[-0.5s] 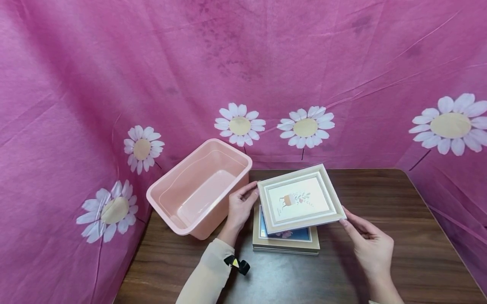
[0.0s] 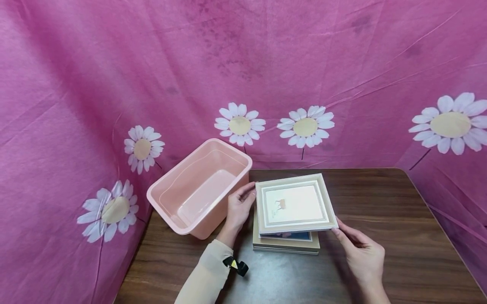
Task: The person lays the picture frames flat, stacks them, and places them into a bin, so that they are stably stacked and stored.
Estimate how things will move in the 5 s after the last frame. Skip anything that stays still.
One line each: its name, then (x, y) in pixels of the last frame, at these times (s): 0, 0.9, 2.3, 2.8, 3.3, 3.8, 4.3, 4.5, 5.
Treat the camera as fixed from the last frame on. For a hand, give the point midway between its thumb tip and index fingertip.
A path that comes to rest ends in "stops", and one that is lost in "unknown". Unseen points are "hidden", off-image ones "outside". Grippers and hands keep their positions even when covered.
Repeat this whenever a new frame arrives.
cream picture frame with deer print: (294, 204) (289, 211) (285, 218) stops
left hand: (263, 189) (262, 192) (261, 199) (261, 201) (261, 201) (257, 204) (255, 208) stops
right hand: (346, 227) (339, 238) (330, 246) (329, 247) (328, 247) (337, 236) (333, 223) stops

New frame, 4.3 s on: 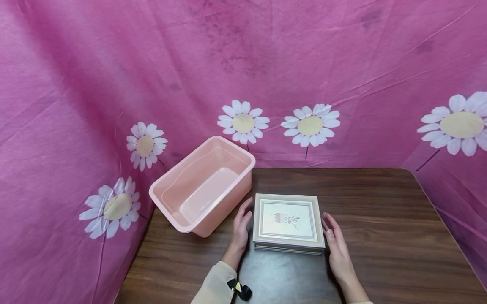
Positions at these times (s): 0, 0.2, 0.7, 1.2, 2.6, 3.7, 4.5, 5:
cream picture frame with deer print: (288, 220) (288, 220) (288, 220) (287, 220) (289, 220) (293, 213) (295, 206) (296, 201)
stack of wooden frames with blue floral print: (288, 249) (288, 249) (288, 249) (287, 249) (289, 251) (293, 247) (296, 242) (296, 240)
left hand: (258, 207) (258, 208) (260, 208) (260, 209) (261, 210) (263, 203) (263, 194) (263, 191)
right hand: (337, 224) (335, 221) (333, 221) (332, 221) (335, 219) (338, 211) (344, 200) (348, 195)

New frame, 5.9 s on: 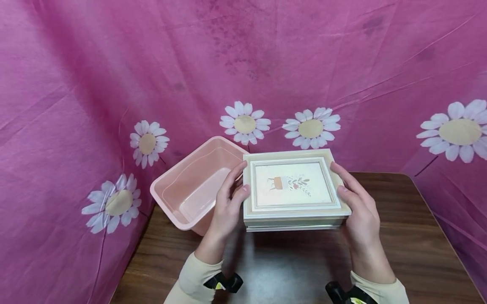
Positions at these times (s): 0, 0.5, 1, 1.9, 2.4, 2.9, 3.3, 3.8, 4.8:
cream picture frame with deer print: (292, 184) (288, 172) (270, 160) (237, 156) (218, 156) (204, 156) (198, 158) (194, 162) (195, 167)
stack of wooden frames with blue floral print: (294, 225) (291, 215) (276, 203) (249, 195) (233, 193) (221, 190) (217, 190) (214, 189) (213, 190)
left hand: (255, 176) (247, 164) (228, 156) (198, 156) (181, 161) (169, 165) (167, 168) (165, 173) (171, 180)
right hand: (348, 175) (345, 156) (323, 142) (284, 135) (260, 133) (241, 132) (233, 133) (227, 137) (222, 144)

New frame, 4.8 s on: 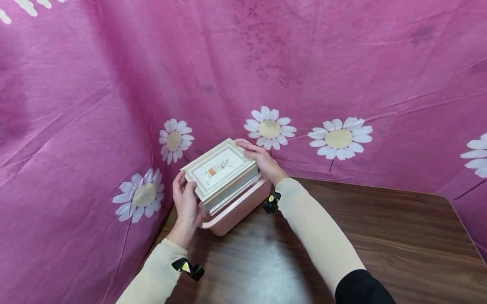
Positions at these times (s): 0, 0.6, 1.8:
right hand: (246, 147) (245, 151) (246, 159)

